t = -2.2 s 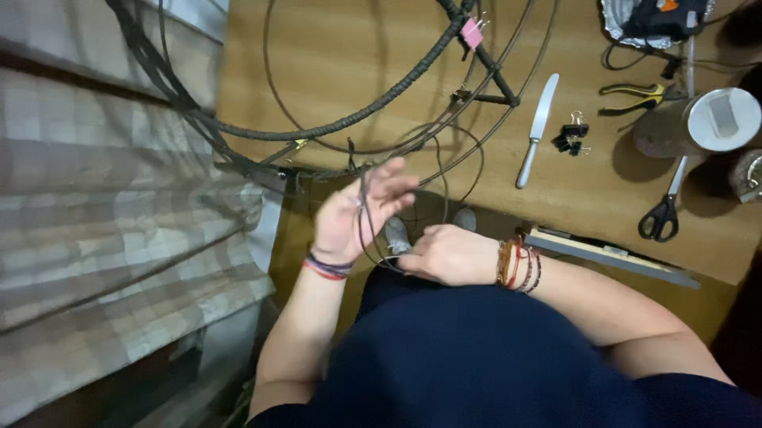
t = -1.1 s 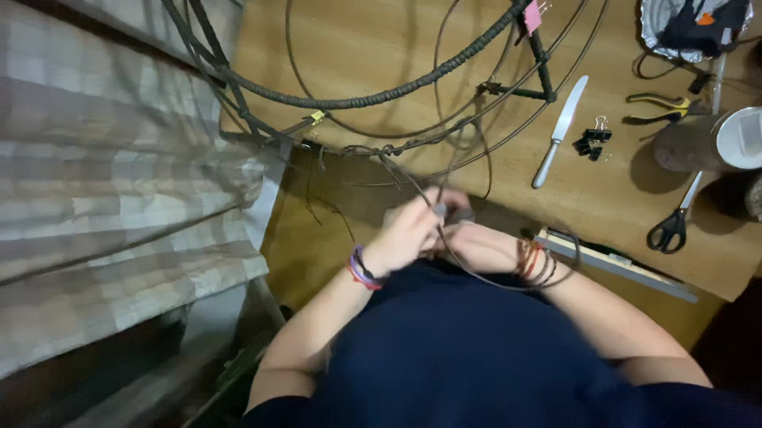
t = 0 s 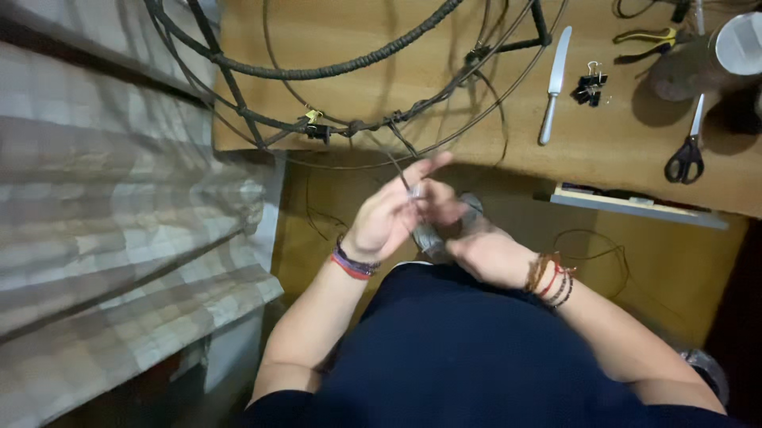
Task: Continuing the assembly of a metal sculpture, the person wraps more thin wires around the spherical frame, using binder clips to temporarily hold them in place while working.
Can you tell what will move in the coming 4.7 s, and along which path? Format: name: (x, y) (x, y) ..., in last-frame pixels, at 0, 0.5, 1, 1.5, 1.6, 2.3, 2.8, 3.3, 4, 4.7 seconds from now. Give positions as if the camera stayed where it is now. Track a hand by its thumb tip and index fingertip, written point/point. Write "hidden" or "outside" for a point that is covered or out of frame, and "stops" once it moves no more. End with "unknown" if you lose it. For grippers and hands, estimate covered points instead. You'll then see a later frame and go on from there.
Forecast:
long thin brown cord: (411, 190) (399, 185) (438, 192) (433, 212) (436, 257) (404, 182) (382, 120) (397, 31) (535, 73) (474, 135)
left hand: (418, 192)/(438, 156) (420, 202)/(447, 186) (436, 221)/(445, 212) (443, 232)/(444, 234) (417, 256)/(414, 253) (384, 169)/(413, 144) (396, 156)/(401, 157) (530, 12)/(520, 18) (513, 67)/(470, 66) (421, 203)/(437, 191)
right hand: (461, 242)/(447, 218) (447, 277)/(447, 272) (455, 248)/(438, 222) (460, 233)/(439, 201) (496, 181)/(462, 156) (455, 223)/(449, 221) (438, 235)/(444, 233) (471, 195)/(467, 170) (536, 112)/(522, 119) (490, 136)/(449, 145)

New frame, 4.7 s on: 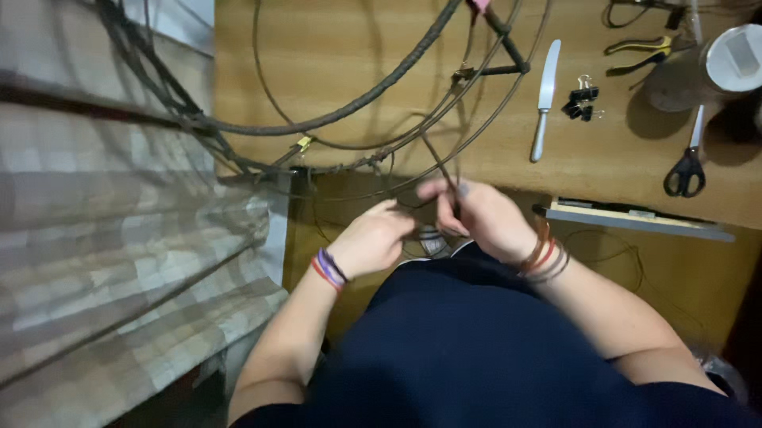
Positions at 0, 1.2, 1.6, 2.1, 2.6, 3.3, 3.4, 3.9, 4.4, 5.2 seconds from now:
long thin brown cord: (446, 176) (426, 198) (424, 223) (377, 205) (424, 221) (410, 228) (414, 214) (378, 221) (416, 220) (438, 200)
left hand: (400, 241)/(416, 228) (404, 259)/(413, 247) (397, 264)/(417, 240) (361, 220)/(384, 220) (407, 284)/(405, 284) (398, 289)/(398, 295) (392, 269)/(393, 264) (366, 220)/(393, 194) (401, 270)/(407, 277) (411, 272)/(413, 255)
right hand: (458, 183)/(420, 190) (436, 215)/(409, 220) (426, 257)/(415, 251) (423, 277)/(416, 274) (446, 212)/(397, 212) (425, 232)/(384, 225) (416, 238)/(409, 258) (413, 284)/(417, 289) (421, 243)/(401, 247) (439, 218)/(410, 218)

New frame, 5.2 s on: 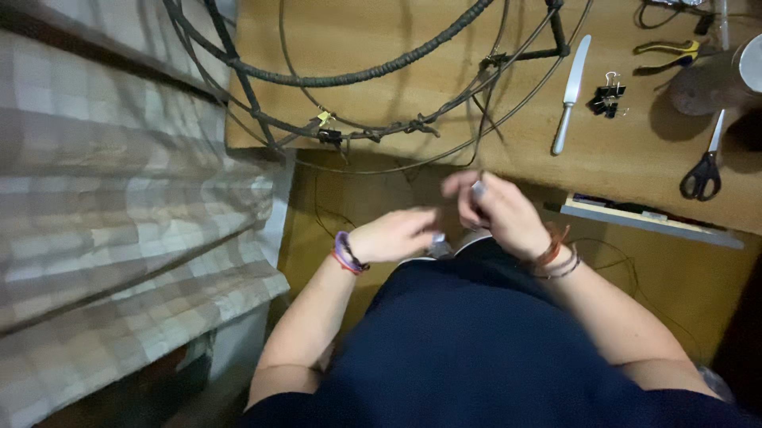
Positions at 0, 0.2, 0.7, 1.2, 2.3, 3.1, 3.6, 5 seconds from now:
long thin brown cord: (479, 166) (414, 169) (493, 127) (476, 150) (421, 164) (440, 179) (455, 162) (412, 174)
left hand: (446, 237)/(446, 223) (414, 182)/(437, 165) (519, 79)/(482, 72) (443, 201)/(461, 189) (400, 197)/(426, 188) (419, 223)/(439, 218) (423, 219)/(436, 215) (410, 191)/(441, 182)
right hand: (480, 184)/(446, 185) (446, 260)/(442, 254) (434, 252)/(426, 202) (500, 115)/(464, 121) (441, 180)/(431, 184) (451, 172)/(415, 163) (458, 180)/(431, 189) (445, 240)/(422, 227)

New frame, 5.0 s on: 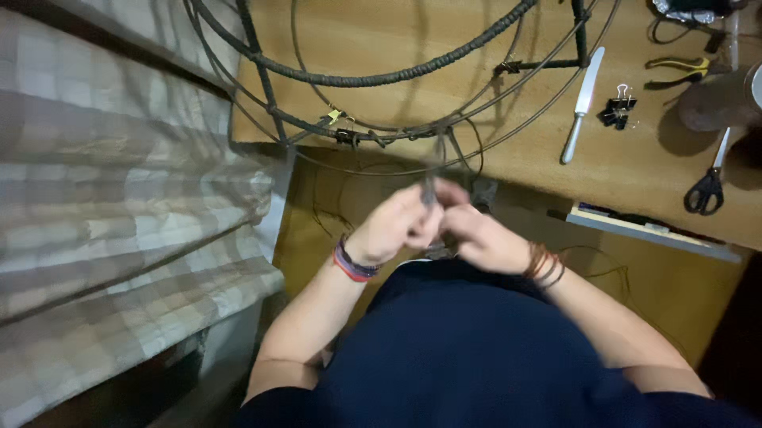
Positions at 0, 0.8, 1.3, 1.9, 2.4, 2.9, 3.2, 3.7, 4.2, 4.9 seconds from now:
long thin brown cord: (431, 178) (409, 189) (423, 172) (474, 183) (458, 194) (426, 194) (468, 179) (476, 202) (493, 176) (432, 180)
left hand: (432, 197)/(464, 189) (406, 194)/(435, 166) (428, 188)/(458, 192) (434, 236)/(427, 245) (438, 229)/(445, 217) (407, 171)/(442, 164) (443, 237)/(441, 244) (457, 262)/(440, 272) (437, 245)/(431, 256) (427, 199)/(449, 190)
right hand: (458, 245)/(436, 232) (442, 259)/(438, 257) (445, 263)/(431, 234) (488, 188)/(447, 180) (459, 224)/(455, 230) (443, 257)/(445, 263) (469, 201)/(448, 205) (513, 182)/(451, 178) (496, 186)/(461, 196) (449, 253)/(435, 230)

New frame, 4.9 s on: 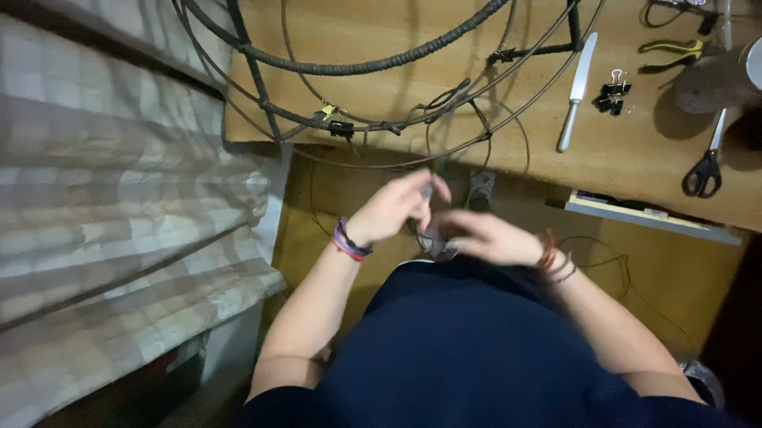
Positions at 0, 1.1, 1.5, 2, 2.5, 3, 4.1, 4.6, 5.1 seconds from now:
long thin brown cord: (430, 172) (465, 130) (487, 113) (463, 168) (445, 147) (430, 148) (398, 178) (434, 173) (478, 131)
left hand: (425, 191)/(447, 182) (419, 216)/(414, 222) (472, 120)/(455, 84) (461, 216)/(465, 208) (416, 122)/(408, 105) (431, 154)/(434, 142) (400, 159)/(427, 138) (443, 204)/(447, 202) (419, 128)/(417, 123)
right hand: (448, 246)/(434, 223) (470, 141)/(451, 118) (421, 258)/(424, 259) (531, 126)/(457, 135) (472, 173)/(452, 164) (436, 224)/(409, 216) (436, 238)/(428, 230) (460, 230)/(428, 202) (480, 150)/(468, 162)

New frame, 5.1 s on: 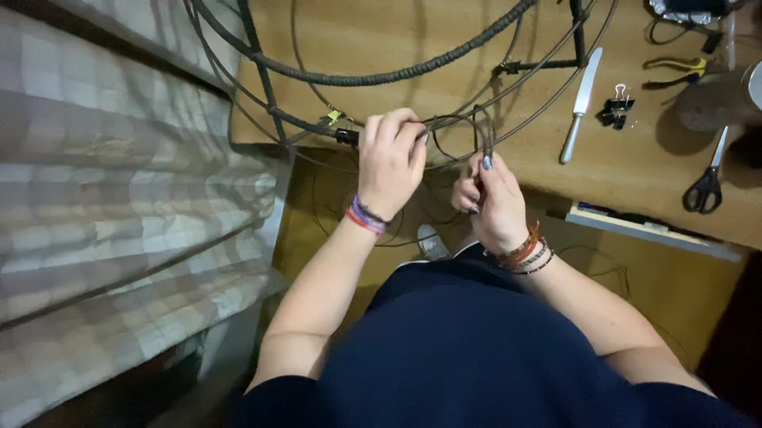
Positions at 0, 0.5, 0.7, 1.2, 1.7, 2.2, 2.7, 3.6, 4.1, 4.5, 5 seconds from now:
long thin brown cord: (482, 143) (472, 173) (427, 176) (410, 201) (499, 168) (468, 183) (467, 181) (480, 195) (468, 184) (461, 198) (463, 192)
left hand: (425, 137)/(422, 133) (431, 224)/(436, 222) (430, 199)/(451, 175) (424, 186)/(455, 168) (401, 163)/(409, 154) (426, 240)/(433, 237) (449, 236)/(438, 237) (461, 258)/(455, 260) (455, 229)/(454, 229) (448, 244)/(437, 254) (450, 242)/(439, 247)
right hand: (484, 161)/(472, 173) (487, 161)/(433, 158) (431, 233)/(441, 237) (456, 235)/(450, 223) (500, 189)/(486, 199) (506, 188)/(456, 182) (483, 192)/(448, 186) (507, 201)/(465, 201) (467, 210)/(455, 212) (477, 198)/(442, 188) (478, 203)/(440, 182)

